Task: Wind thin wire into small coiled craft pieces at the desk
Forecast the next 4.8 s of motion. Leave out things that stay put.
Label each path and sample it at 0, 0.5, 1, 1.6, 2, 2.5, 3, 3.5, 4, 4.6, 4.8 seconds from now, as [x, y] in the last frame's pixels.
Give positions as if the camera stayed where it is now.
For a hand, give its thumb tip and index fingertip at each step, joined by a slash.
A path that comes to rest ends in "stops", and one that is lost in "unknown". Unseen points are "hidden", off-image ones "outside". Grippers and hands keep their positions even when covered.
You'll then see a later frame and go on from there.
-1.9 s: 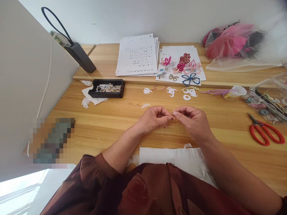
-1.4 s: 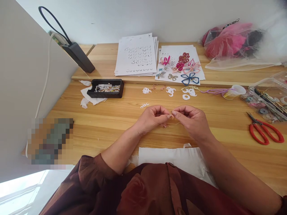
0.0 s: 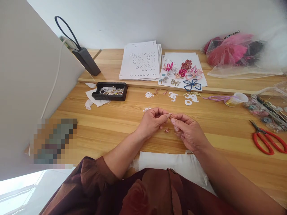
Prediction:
small curved wire-wrapped craft piece: [170, 115] [172, 116] [172, 117] [171, 115] [169, 113] [171, 117] [175, 122] [169, 113] [173, 120] [175, 119] [172, 116]
left hand: [174, 114]/[168, 117] [174, 116]/[170, 117] [175, 116]/[169, 118] [174, 115]/[169, 117] [171, 113]/[167, 114] [171, 117]/[168, 117] [178, 122]/[173, 123] [172, 113]/[166, 115] [177, 120]/[169, 120] [178, 118]/[171, 120] [175, 116]/[169, 118]
right hand: [171, 119]/[172, 119] [172, 117]/[175, 119] [173, 117]/[176, 119] [173, 117]/[173, 119] [169, 120]/[171, 123] [176, 119]/[175, 119] [175, 116]/[176, 117] [168, 122]/[170, 125] [177, 116]/[177, 117] [174, 116]/[176, 118] [171, 118]/[174, 122]

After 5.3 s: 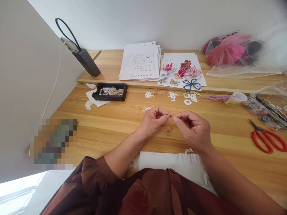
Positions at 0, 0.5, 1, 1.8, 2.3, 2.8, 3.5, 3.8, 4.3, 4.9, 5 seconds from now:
small curved wire-wrapped craft piece: [170, 115] [174, 121] [171, 115] [174, 120] [169, 113] [175, 121] [171, 117] [175, 122] [169, 113] [175, 121] [174, 119]
left hand: [173, 115]/[167, 116] [178, 120]/[171, 122] [173, 114]/[169, 117] [177, 119]/[172, 121] [172, 114]/[167, 116] [177, 120]/[172, 122] [171, 116]/[168, 116] [177, 122]/[172, 123] [171, 112]/[167, 114] [177, 121]/[173, 121] [176, 119]/[172, 120]
right hand: [174, 118]/[174, 120] [175, 116]/[176, 117] [169, 119]/[172, 122] [174, 115]/[176, 116] [168, 122]/[171, 125] [174, 115]/[176, 117] [172, 121]/[173, 124] [175, 115]/[177, 117] [169, 121]/[171, 124] [174, 116]/[176, 117] [173, 116]/[175, 118]

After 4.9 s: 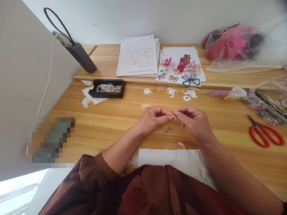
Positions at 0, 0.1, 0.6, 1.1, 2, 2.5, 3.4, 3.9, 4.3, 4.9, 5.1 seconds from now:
small curved wire-wrapped craft piece: [174, 118] [173, 116] [169, 112] [174, 118] [174, 119] [167, 109] [168, 110] [171, 117] [172, 115] [169, 113] [172, 118]
left hand: [176, 117]/[171, 118] [175, 116]/[171, 117] [171, 111]/[166, 112] [174, 117]/[170, 118] [174, 118]/[170, 119] [170, 108]/[164, 111] [171, 109]/[165, 112] [173, 117]/[169, 118] [175, 114]/[170, 116] [170, 113]/[166, 114] [174, 119]/[169, 119]
right hand: [173, 112]/[175, 114] [172, 113]/[174, 115] [171, 116]/[173, 119] [172, 112]/[174, 113] [174, 113]/[175, 114] [168, 117]/[171, 120] [167, 116]/[170, 119] [174, 115]/[175, 117] [171, 112]/[174, 114] [172, 116]/[173, 118] [173, 114]/[175, 116]

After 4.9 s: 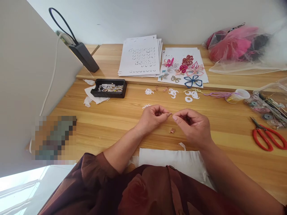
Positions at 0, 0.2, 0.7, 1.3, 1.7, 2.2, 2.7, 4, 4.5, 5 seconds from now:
left hand: [172, 114]/[168, 115] [175, 119]/[170, 120] [173, 110]/[167, 113] [174, 113]/[168, 115] [176, 118]/[171, 119] [176, 114]/[171, 117] [171, 112]/[167, 113] [177, 117]/[173, 118] [176, 114]/[173, 119] [179, 118]/[174, 117]
right hand: [173, 117]/[175, 119] [175, 115]/[176, 117] [169, 116]/[172, 119] [176, 115]/[176, 117] [176, 113]/[177, 115] [173, 113]/[175, 116] [170, 118]/[173, 121] [176, 113]/[178, 116] stops

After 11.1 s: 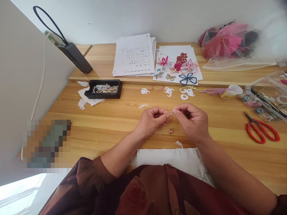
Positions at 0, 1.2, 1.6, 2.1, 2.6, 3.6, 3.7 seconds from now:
small curved wire-wrapped craft piece: [171, 115] [170, 114] [172, 115] [165, 109] [172, 116] stops
tiny copper-colored wire spool: [171, 131] [171, 130] [171, 129] [168, 129] [165, 128] [161, 133] [162, 131]
left hand: [173, 115]/[168, 117] [171, 113]/[166, 115] [173, 113]/[168, 116] [167, 108]/[163, 112] [174, 114]/[168, 117] stops
right hand: [174, 111]/[174, 112] [174, 111]/[174, 112] [171, 111]/[172, 112] [167, 117]/[167, 119] [173, 110]/[174, 111] stops

